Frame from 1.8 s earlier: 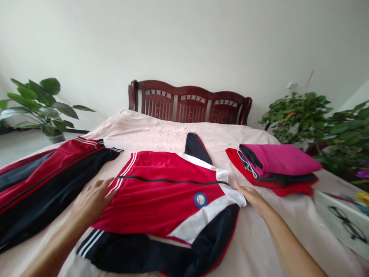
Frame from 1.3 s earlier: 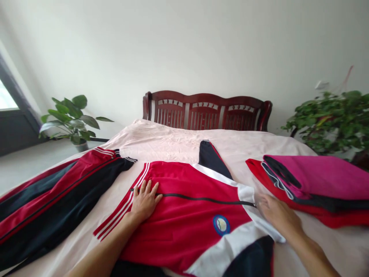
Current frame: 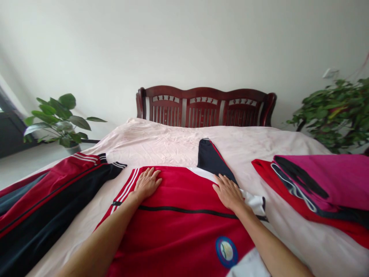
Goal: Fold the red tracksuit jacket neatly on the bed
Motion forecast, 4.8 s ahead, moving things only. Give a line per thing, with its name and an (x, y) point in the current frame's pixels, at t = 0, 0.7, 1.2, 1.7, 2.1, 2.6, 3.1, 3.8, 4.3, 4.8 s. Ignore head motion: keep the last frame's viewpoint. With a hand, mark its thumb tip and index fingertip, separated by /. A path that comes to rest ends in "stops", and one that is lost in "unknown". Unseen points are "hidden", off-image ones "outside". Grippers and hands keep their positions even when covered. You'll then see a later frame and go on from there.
red tracksuit jacket: (182, 219) (182, 219) (179, 229) (178, 233) (179, 239) (179, 236) (181, 244) (181, 244) (180, 249) (181, 247)
left hand: (161, 178)/(160, 170) (101, 257)/(117, 231) (104, 257)/(119, 234) (105, 249)/(118, 229) (113, 255)/(117, 229) (109, 250)/(116, 228) (110, 252)/(116, 229) outside/(90, 272) outside outside/(91, 275)
right hand: (215, 185)/(216, 175) outside outside outside outside outside unknown

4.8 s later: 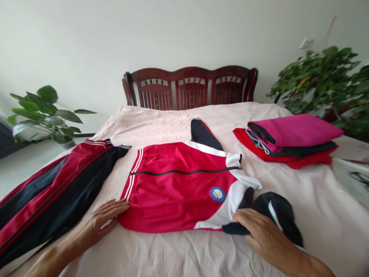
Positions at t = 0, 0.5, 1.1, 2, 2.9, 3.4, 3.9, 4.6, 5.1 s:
red tracksuit jacket: (183, 185) (184, 176) (185, 172) (187, 174) (185, 171) (189, 170) stops
left hand: (118, 219)/(129, 207) (119, 192)/(122, 189) (135, 170)/(133, 174) (160, 186)/(160, 172) (162, 182)/(168, 172) (140, 169)/(144, 164) (130, 166)/(136, 158) (131, 173)/(133, 170) (130, 178)/(127, 177)
right hand: (253, 234)/(234, 227) (237, 194)/(229, 196) (225, 179)/(219, 175) (247, 194)/(240, 180) (228, 196)/(226, 174) (230, 204)/(217, 186) (216, 195)/(208, 184) (246, 196)/(228, 179) (248, 190)/(236, 175)

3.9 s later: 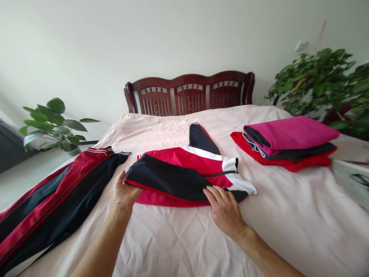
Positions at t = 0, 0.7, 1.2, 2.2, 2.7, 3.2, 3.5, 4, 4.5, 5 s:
red tracksuit jacket: (184, 175) (184, 177) (184, 176) (181, 180) stops
left hand: (128, 172)/(134, 164) (129, 179)/(131, 176) (128, 183)/(126, 183) (127, 192)/(124, 193) unknown
right hand: (211, 200)/(203, 189) (241, 200)/(222, 183) (244, 194)/(232, 179) (244, 195)/(230, 180) (217, 184)/(217, 184) (212, 182)/(216, 185) (213, 179)/(214, 185) (221, 179)/(221, 183) (208, 171)/(208, 174) (169, 173)/(173, 163)

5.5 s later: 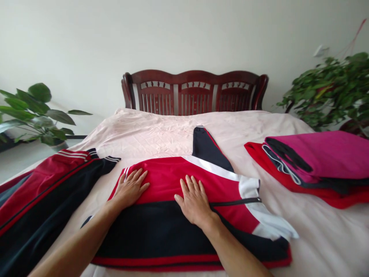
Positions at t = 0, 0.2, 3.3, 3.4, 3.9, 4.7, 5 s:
red tracksuit jacket: (186, 212) (186, 212) (188, 206) (187, 206) (199, 208) stops
left hand: (146, 183)/(146, 171) (145, 181)/(143, 170) (138, 185)/(144, 184) (138, 186)/(144, 185) (172, 171)/(172, 176) (160, 145)/(164, 142) (141, 157)/(143, 149)
right hand: (175, 194)/(181, 179) (182, 193)/(188, 178) (234, 174)/(229, 171) (234, 174)/(229, 171) (226, 163)/(213, 149) (222, 179)/(213, 176) (220, 161)/(223, 168)

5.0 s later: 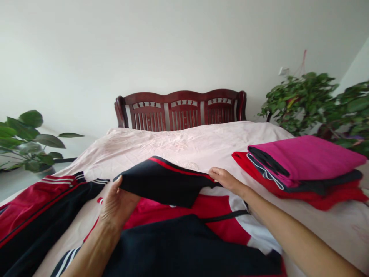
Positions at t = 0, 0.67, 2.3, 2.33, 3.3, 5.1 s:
red tracksuit jacket: (184, 223) (181, 228) (176, 236) (176, 237) (167, 240) (168, 238)
left hand: (128, 177)/(130, 168) (117, 202)/(117, 201) (174, 215)/(179, 206) (165, 207)/(171, 200) unknown
right hand: (207, 173)/(211, 180) (204, 174)/(203, 177) (209, 173)/(208, 172) (208, 173)/(206, 170) (213, 209)/(208, 200) unknown

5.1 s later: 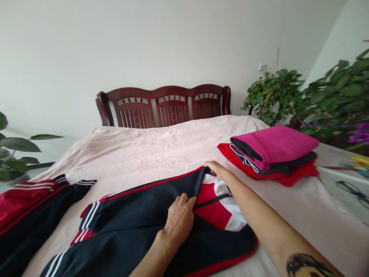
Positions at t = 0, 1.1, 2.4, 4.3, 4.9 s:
red tracksuit jacket: (159, 227) (163, 227) hidden (169, 230) (189, 223)
left hand: (188, 211)/(196, 199) (101, 207)/(103, 201) unknown

